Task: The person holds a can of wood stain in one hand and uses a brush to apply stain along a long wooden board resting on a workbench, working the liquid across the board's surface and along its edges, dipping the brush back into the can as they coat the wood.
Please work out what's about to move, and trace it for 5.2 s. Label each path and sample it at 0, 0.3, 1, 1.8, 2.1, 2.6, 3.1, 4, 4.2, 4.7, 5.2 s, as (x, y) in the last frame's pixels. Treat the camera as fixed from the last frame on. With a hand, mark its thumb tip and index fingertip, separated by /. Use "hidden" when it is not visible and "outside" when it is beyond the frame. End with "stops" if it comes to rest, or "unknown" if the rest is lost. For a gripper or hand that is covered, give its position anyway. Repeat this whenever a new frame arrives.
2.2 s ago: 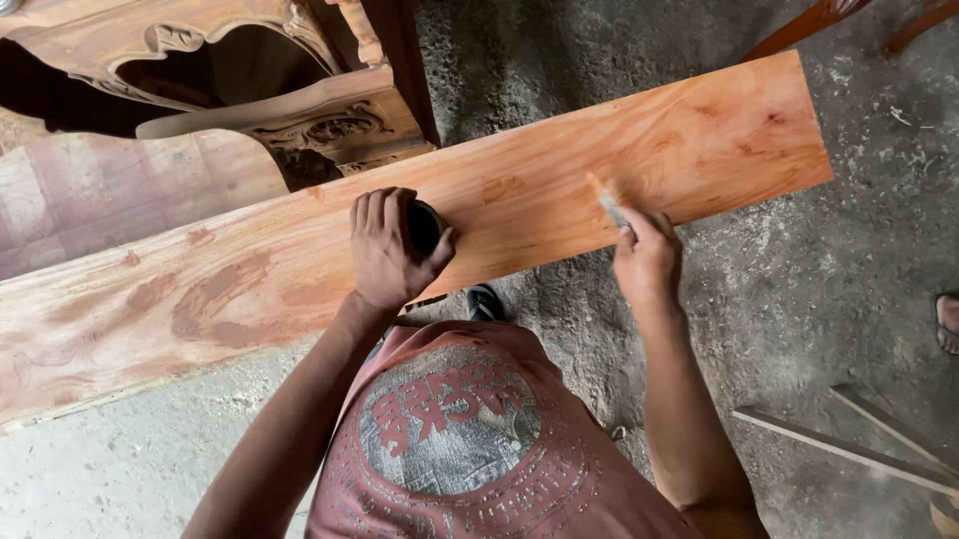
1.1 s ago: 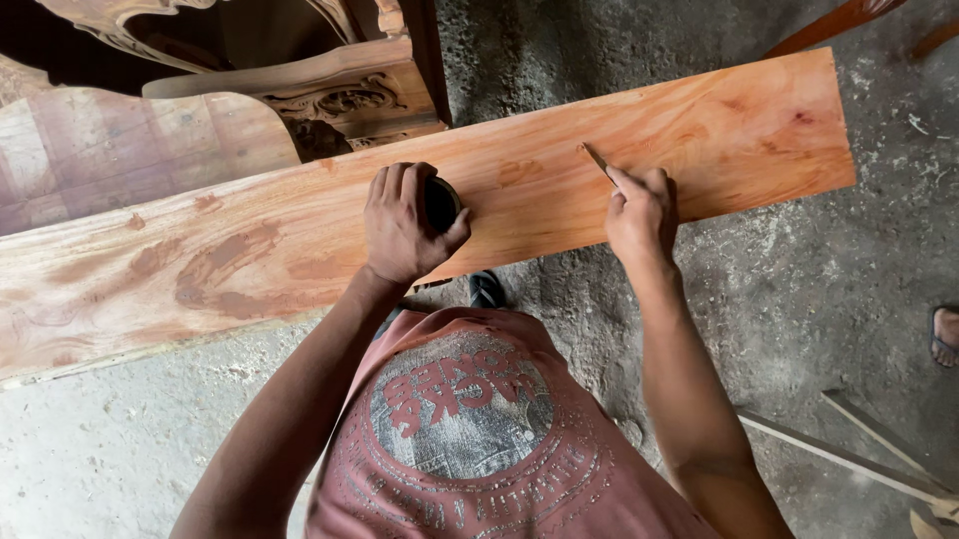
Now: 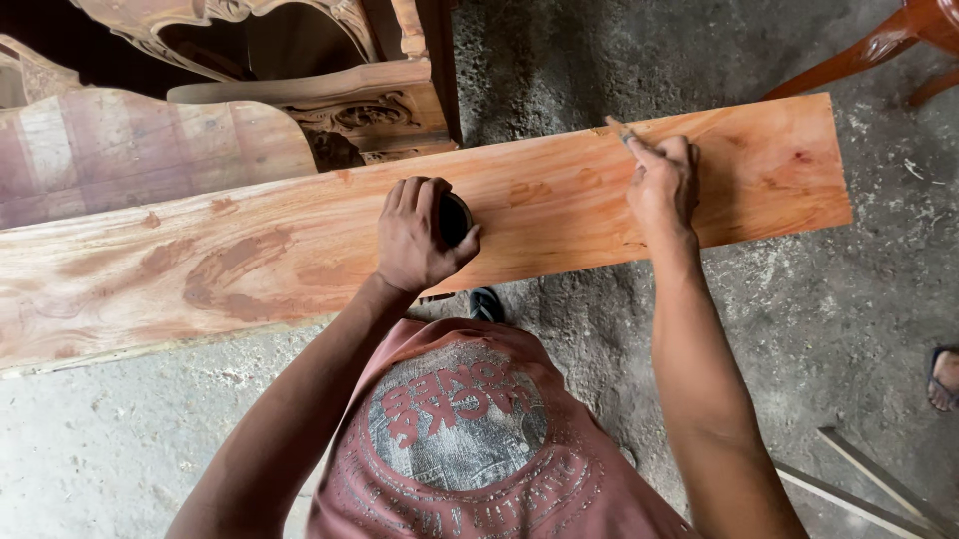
narrow black-handled applicator blade: (625, 135) (607, 146) (673, 186) (670, 194) (677, 197) (632, 205) (668, 194) (615, 220) (650, 220) (649, 242) (632, 241)
right hand: (635, 151)/(622, 128) (611, 162)/(606, 140) (680, 198)/(679, 183) (662, 217)/(658, 200) (668, 218)/(665, 201) (645, 216)/(646, 205) (664, 217)/(663, 196) (626, 251)/(626, 234) (649, 251)/(644, 229) (658, 274)/(654, 252) (630, 272)/(635, 264)

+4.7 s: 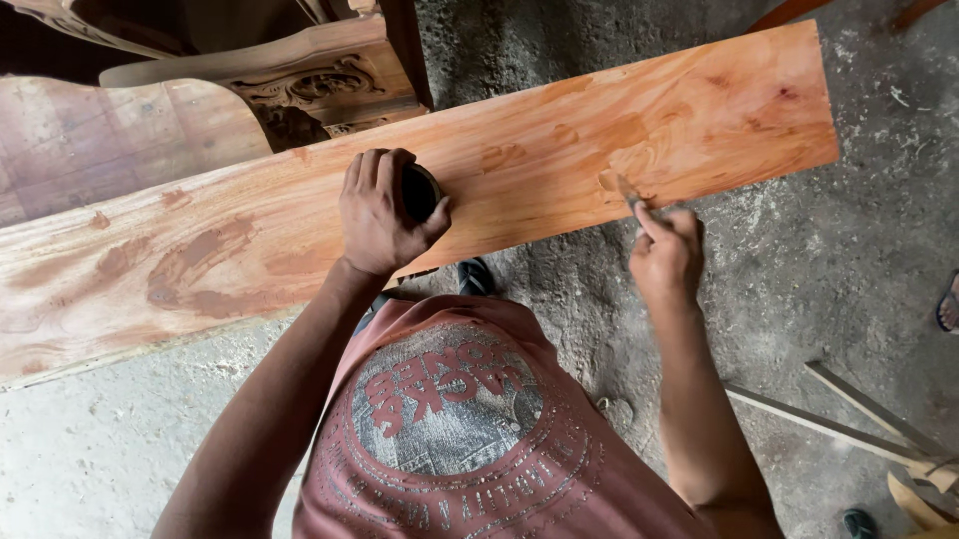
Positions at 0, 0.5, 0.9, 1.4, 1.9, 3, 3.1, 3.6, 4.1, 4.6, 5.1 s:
small open metal can: (418, 195) (416, 194) (414, 194) (413, 197) (413, 194) (438, 214) (453, 240) (501, 283) (588, 224) (522, 200) (548, 191)
narrow black-handled applicator blade: (631, 198) (613, 197) (572, 216) (613, 228) (753, 144) (549, 282) (532, 288) (513, 299) (637, 249) (724, 196) (757, 143)
left hand: (446, 201)/(410, 159) (446, 200)/(408, 161) (444, 200)/(409, 163) (445, 198)/(402, 161) (443, 197)/(407, 163) (453, 253)/(408, 175) (462, 275)/(424, 199) (500, 313)/(489, 240) (593, 254)/(570, 185) (552, 225)/(486, 161) (569, 197)/(533, 145)
right hand: (642, 229)/(637, 207) (613, 230)/(618, 222) (602, 242)/(586, 209) (615, 254)/(609, 237) (749, 152)/(754, 138) (591, 324)/(583, 295) (577, 330)/(570, 299) (534, 308)/(531, 299) (668, 269)/(669, 262) (740, 220)/(742, 206) (770, 180)/(768, 156)

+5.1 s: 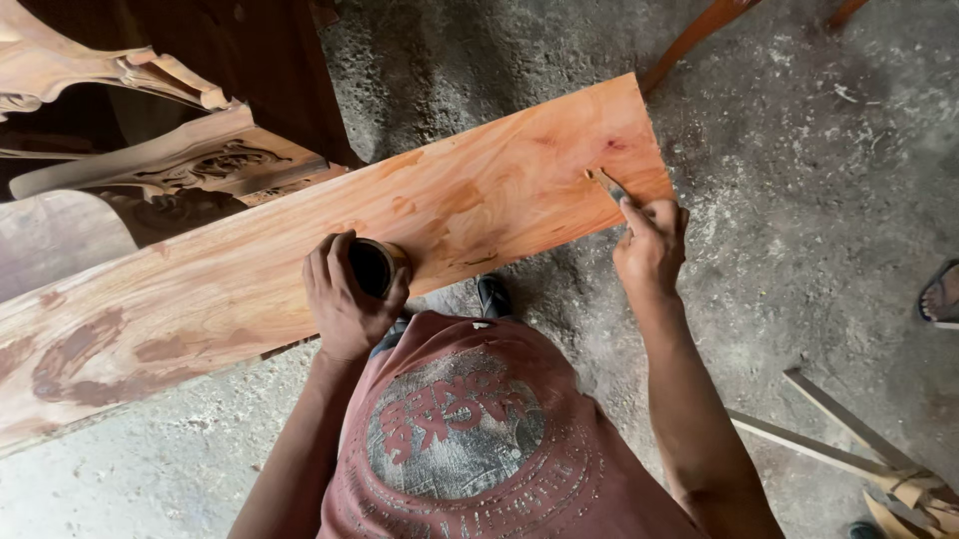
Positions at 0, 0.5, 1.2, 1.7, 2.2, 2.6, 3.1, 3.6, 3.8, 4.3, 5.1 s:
small open metal can: (376, 268) (378, 268) (376, 268) (376, 266) (376, 267) (374, 265) (376, 267) (376, 267) (372, 271) (330, 381) outside
narrow black-handled applicator blade: (614, 189) (585, 204) (578, 201) (617, 172) (631, 187) (614, 201) (601, 209) (572, 241) (581, 236) (496, 261) (301, 351)
left hand: (404, 269)/(350, 228) (401, 268)/(349, 230) (402, 267)/(350, 229) (403, 267)/(349, 229) (400, 264)/(347, 229) (398, 266)/(346, 230) (403, 266)/(348, 229) (404, 267)/(347, 231) (402, 285)/(329, 239) (366, 390)/(276, 367) outside
right hand: (633, 223)/(625, 201) (612, 231)/(603, 210) (607, 220)/(599, 202) (638, 190)/(631, 180) (635, 226)/(627, 207) (629, 231)/(621, 213) (610, 245)/(600, 228) (597, 269)/(591, 251) (604, 261)/(599, 246) (529, 277)/(517, 262) (327, 360)/(317, 348)

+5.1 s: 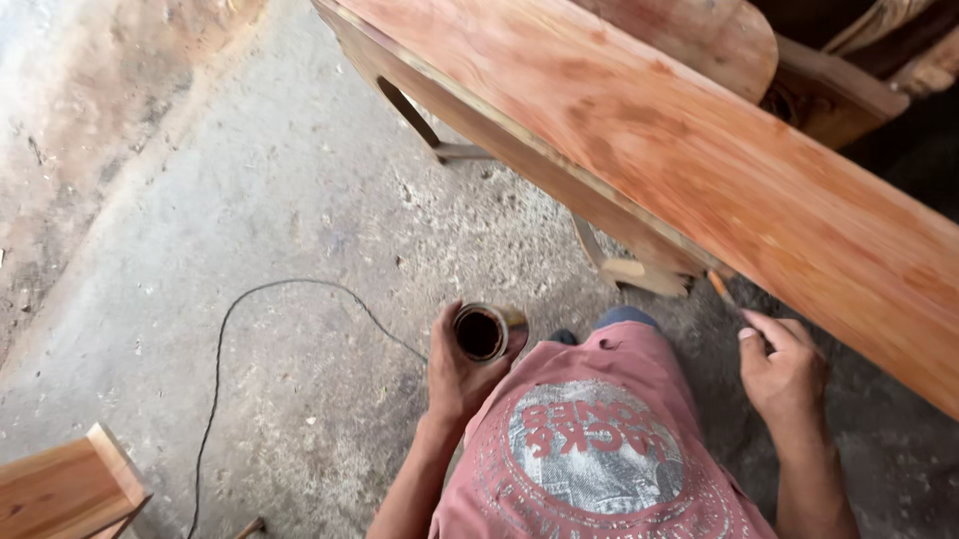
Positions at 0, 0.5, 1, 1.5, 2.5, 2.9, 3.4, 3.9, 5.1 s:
small open metal can: (489, 332) (358, 252) (273, 91) outside outside outside stops
narrow black-handled applicator blade: (730, 298) (683, 154) (563, 90) (499, 146) (511, 113) (508, 111) (522, 99) (513, 106) (549, 110)
left hand: (514, 347)/(453, 301) (387, 259)/(314, 235) (308, 106)/(227, 68) (333, 25)/outside (414, 19)/outside (413, 26)/outside stops
right hand: (746, 329)/(746, 311) (684, 156)/(687, 142) (568, 98)/(571, 85) (490, 165)/(505, 151) (503, 132)/(517, 122) (500, 141)/(515, 129) (506, 128)/(520, 110) (505, 136)/(519, 119) (529, 139)/(544, 125)

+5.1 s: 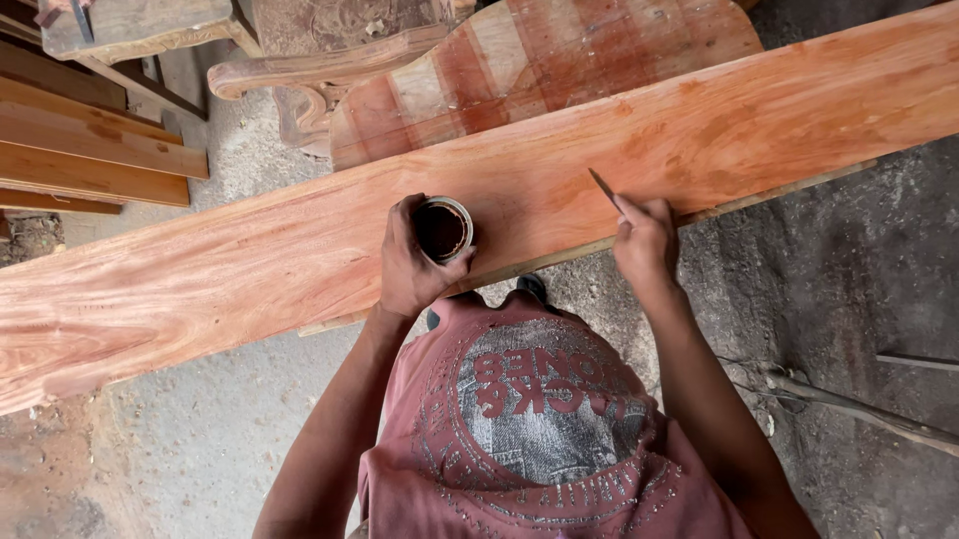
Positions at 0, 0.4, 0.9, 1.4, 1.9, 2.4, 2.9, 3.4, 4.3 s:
small open metal can: (441, 232) (441, 231) (442, 230) (442, 232) (440, 232) (444, 231) (505, 237) (505, 233) (475, 209)
narrow black-handled applicator blade: (605, 190) (604, 189) (605, 189) (582, 206) (619, 183) (621, 203) (525, 236) (562, 247) (627, 201)
left hand: (470, 249)/(419, 195) (470, 251)/(419, 195) (471, 250)/(419, 194) (471, 251)/(421, 195) (470, 251)/(419, 195) (477, 254)/(415, 207) (509, 280)/(489, 199) (508, 274)/(489, 197) (500, 247)/(462, 188)
right hand: (617, 223)/(614, 203) (633, 217)/(623, 198) (612, 219)/(604, 198) (610, 229)/(605, 211) (623, 210)/(617, 185) (632, 228)/(628, 200) (547, 245)/(543, 232) (599, 256)/(603, 248) (641, 236)/(635, 209)

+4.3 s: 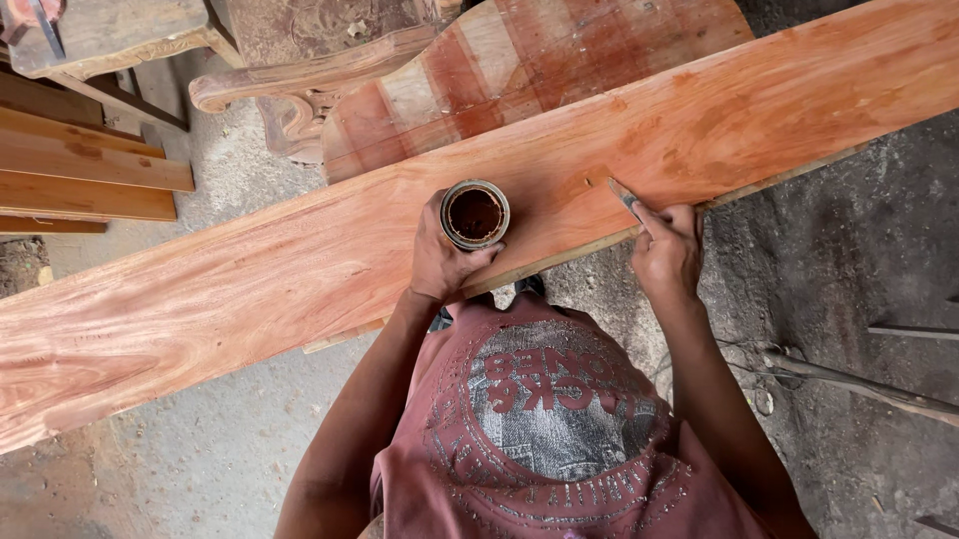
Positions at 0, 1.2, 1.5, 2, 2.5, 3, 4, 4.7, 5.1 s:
narrow black-handled applicator blade: (625, 196) (612, 188) (610, 194) (623, 184) (584, 203) (590, 194) (597, 183) (600, 201) (604, 185)
right hand: (641, 231)/(633, 205) (620, 219)/(613, 196) (625, 226)/(620, 209) (627, 219)/(625, 198) (623, 221)/(611, 203) (607, 224)/(602, 203) (625, 199)/(608, 184) (632, 218)/(614, 200) (614, 224)/(604, 201)

